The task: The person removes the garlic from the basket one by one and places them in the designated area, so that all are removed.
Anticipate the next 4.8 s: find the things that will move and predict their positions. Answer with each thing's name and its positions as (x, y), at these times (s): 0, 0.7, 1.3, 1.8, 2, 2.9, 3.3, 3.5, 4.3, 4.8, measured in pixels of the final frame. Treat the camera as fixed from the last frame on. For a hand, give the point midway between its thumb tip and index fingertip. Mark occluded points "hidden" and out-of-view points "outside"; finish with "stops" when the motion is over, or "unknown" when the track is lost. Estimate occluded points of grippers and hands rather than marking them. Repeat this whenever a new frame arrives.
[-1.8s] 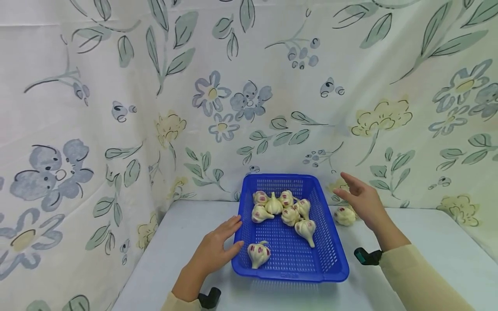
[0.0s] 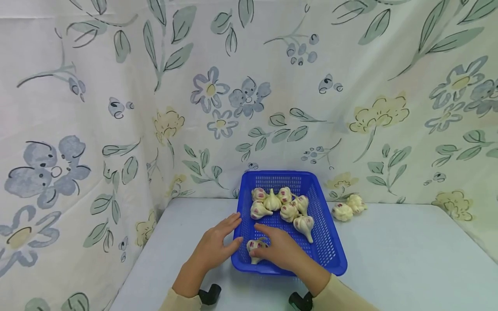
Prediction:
garlic bulb: (255, 250) (255, 248) (256, 250) (256, 251) (255, 251) (254, 252) (255, 249) (256, 247) (257, 237) (259, 233)
right hand: (250, 240) (251, 249) (254, 250) (255, 254) (254, 254) (252, 253) (252, 251) (252, 248) (253, 235) (254, 231)

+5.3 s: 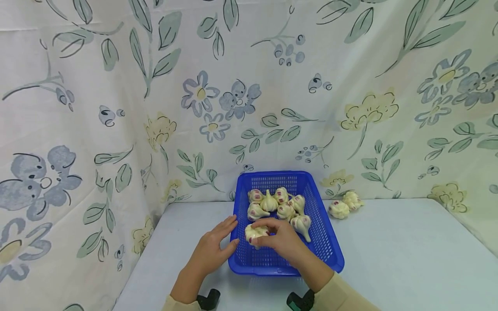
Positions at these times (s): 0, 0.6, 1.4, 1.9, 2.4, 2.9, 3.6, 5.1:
garlic bulb: (256, 234) (257, 232) (274, 232) (294, 224) (326, 210) (364, 200) (374, 213) (375, 208)
right hand: (250, 234) (251, 231) (274, 234) (294, 225) (329, 211) (368, 199) (377, 211) (381, 209)

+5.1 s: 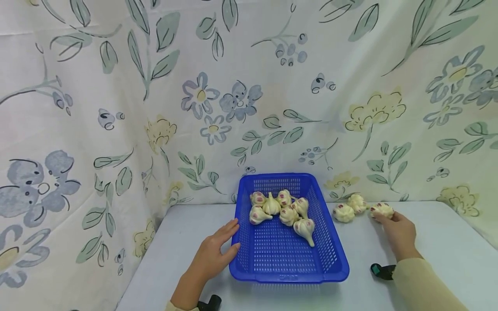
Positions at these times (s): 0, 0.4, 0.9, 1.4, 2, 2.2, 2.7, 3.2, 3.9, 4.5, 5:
right hand: (388, 213) (394, 210) (391, 215) (389, 215) (390, 213) (389, 213) (390, 213) (397, 195) (323, 168) (287, 201) (286, 210)

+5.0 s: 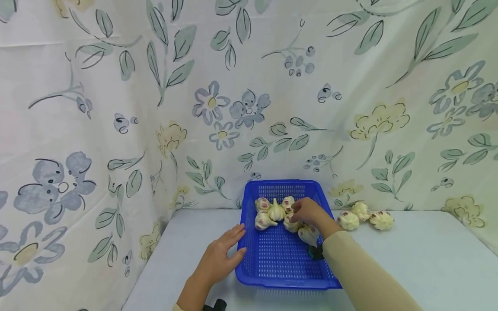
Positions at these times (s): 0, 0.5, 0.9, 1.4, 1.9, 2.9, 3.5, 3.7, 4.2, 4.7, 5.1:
garlic bulb: (292, 223) (290, 225) (289, 225) (288, 227) (287, 229) (284, 226) (280, 222) (279, 221) (278, 215) (278, 214) (278, 210)
right hand: (291, 215) (290, 220) (289, 223) (285, 229) (286, 232) (281, 228) (278, 224) (277, 222) (275, 216) (276, 213) (275, 210)

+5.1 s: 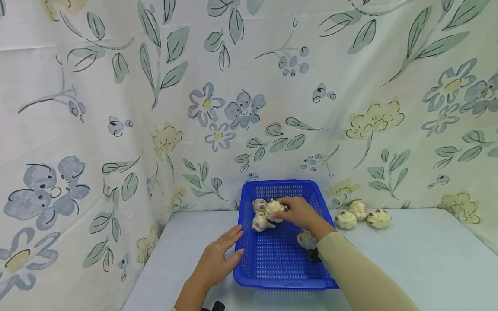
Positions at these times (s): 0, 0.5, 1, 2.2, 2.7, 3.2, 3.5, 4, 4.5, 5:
garlic bulb: (275, 211) (274, 208) (289, 194) (408, 207) (406, 215) (404, 223) (401, 221) stops
right hand: (272, 211) (272, 207) (288, 193) (416, 205) unknown

